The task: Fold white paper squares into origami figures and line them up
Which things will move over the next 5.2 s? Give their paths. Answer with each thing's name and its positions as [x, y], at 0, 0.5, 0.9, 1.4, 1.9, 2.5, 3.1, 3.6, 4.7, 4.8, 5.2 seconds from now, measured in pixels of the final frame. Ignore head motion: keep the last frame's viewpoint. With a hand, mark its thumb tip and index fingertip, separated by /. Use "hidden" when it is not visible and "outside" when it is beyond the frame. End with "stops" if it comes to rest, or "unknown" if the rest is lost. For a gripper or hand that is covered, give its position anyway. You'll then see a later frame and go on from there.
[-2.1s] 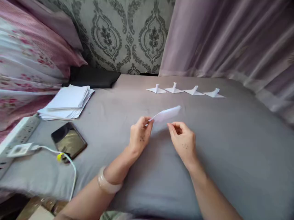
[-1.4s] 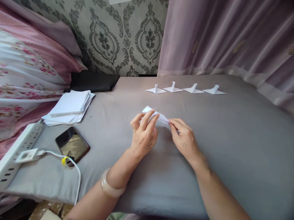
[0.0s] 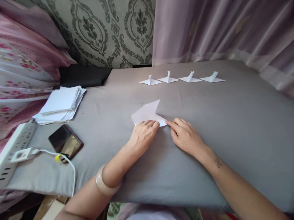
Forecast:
left hand: [153, 129]/[156, 130] [159, 121]/[158, 125] [159, 119]/[158, 123] [160, 119]/[158, 123] [159, 119]/[158, 123] [160, 118]/[157, 123] [159, 119]/[157, 123] [156, 124]/[157, 122] [156, 131]/[154, 127] [157, 129]/[155, 127] [153, 121]/[151, 125]
right hand: [173, 128]/[165, 122] [173, 125]/[169, 124] [171, 123]/[171, 126] [175, 123]/[173, 123] [175, 129]/[166, 123] [176, 129]/[167, 122] [175, 129]/[167, 123] [166, 132]/[167, 126] [164, 133]/[165, 126] [164, 134]/[164, 125] [164, 133]/[163, 124]

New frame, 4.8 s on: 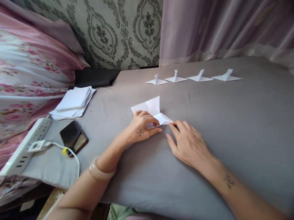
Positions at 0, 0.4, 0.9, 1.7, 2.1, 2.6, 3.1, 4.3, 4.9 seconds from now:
folded white paper: [151, 111] [152, 110] [155, 115] [154, 115] [153, 110] [163, 118] [157, 111] [151, 107] [150, 107]
left hand: [161, 129]/[159, 127] [157, 121]/[155, 125] [159, 122]/[156, 123] [157, 122]/[154, 122] [156, 124]/[157, 123] [148, 132]/[149, 125] [138, 127]/[139, 125] [141, 121]/[142, 123] [141, 121]/[142, 122]
right hand: [169, 135]/[169, 126] [168, 134]/[167, 125] [168, 133]/[167, 124] [162, 134]/[163, 122] [177, 130]/[175, 121] [160, 141]/[160, 131] [157, 127]/[156, 127] [153, 117]/[157, 122] [152, 117]/[156, 122]

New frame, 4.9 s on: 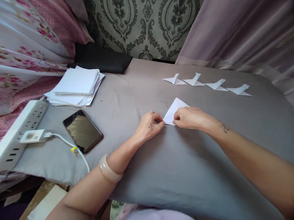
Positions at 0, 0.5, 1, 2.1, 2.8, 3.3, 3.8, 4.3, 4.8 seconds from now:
folded white paper: [175, 111] [176, 111] [180, 114] [180, 112] [174, 112] [174, 115] stops
left hand: [163, 123]/[163, 124] [165, 123]/[168, 125] [168, 127]/[168, 129] [168, 128]/[176, 126] [161, 128]/[162, 126] [165, 128]/[163, 130] [166, 129]/[164, 131] [164, 134]/[165, 132] [165, 132]/[164, 132]
right hand: [176, 121]/[179, 126] [175, 122]/[184, 126] [188, 123]/[183, 120] [184, 123]/[177, 116] [173, 125]/[167, 120] [185, 131]/[177, 126] [180, 135]/[174, 126] [179, 137]/[174, 127] [174, 140]/[169, 128]

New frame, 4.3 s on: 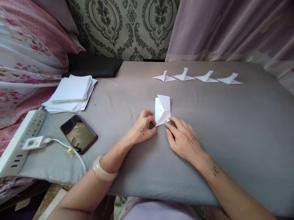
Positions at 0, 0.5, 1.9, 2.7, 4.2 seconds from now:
folded white paper: [163, 110] [163, 110] [164, 110] [164, 109] [175, 108]
left hand: [155, 129]/[156, 127] [156, 127]/[155, 127] [154, 124]/[156, 125] [156, 124]/[155, 126] [161, 120]/[170, 118]
right hand: [169, 130]/[165, 122] [164, 133]/[160, 123] [163, 133]/[162, 122] [160, 135]/[159, 124] [194, 111]/[186, 102]

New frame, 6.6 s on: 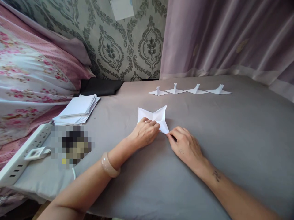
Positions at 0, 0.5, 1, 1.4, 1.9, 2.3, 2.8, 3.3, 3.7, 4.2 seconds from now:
left hand: [159, 129]/[155, 131] [163, 128]/[157, 131] [162, 128]/[157, 131] [155, 126]/[154, 129] [159, 127]/[153, 129] [155, 125]/[154, 125] [155, 121]/[158, 123] [155, 112]/[155, 115] [153, 115]/[154, 119] [160, 117]/[163, 120]
right hand: [169, 134]/[169, 138] [171, 133]/[170, 137] [176, 137]/[167, 133] [169, 142]/[166, 138] [164, 144]/[165, 141] [159, 142]/[162, 134] [158, 138]/[158, 129] [157, 139]/[158, 128] [157, 138]/[158, 128] [159, 136]/[157, 130]

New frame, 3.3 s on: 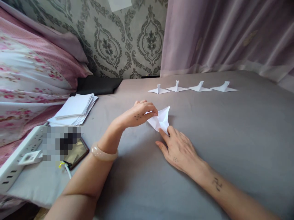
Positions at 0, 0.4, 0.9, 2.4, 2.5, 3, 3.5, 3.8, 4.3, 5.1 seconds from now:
folded white paper: [160, 119] [159, 120] [161, 120] [179, 109] [184, 107] [189, 109] [181, 109] [180, 110] [179, 110] [175, 107]
left hand: [156, 114]/[157, 117] [154, 117]/[155, 120] [162, 119]/[165, 123] [163, 109]/[162, 107] [170, 113]/[167, 107] [171, 113]/[173, 110] [169, 112]/[170, 112] [168, 113]/[169, 114] [167, 114]/[168, 116] [166, 115]/[166, 116]
right hand: [159, 142]/[160, 130] [159, 141]/[159, 130] [161, 139]/[159, 132] [180, 117]/[179, 120] [184, 117]/[183, 119] [182, 119]/[182, 118] [191, 119]/[192, 115] [190, 121]/[185, 116] [192, 121]/[183, 114] [185, 119]/[176, 118]

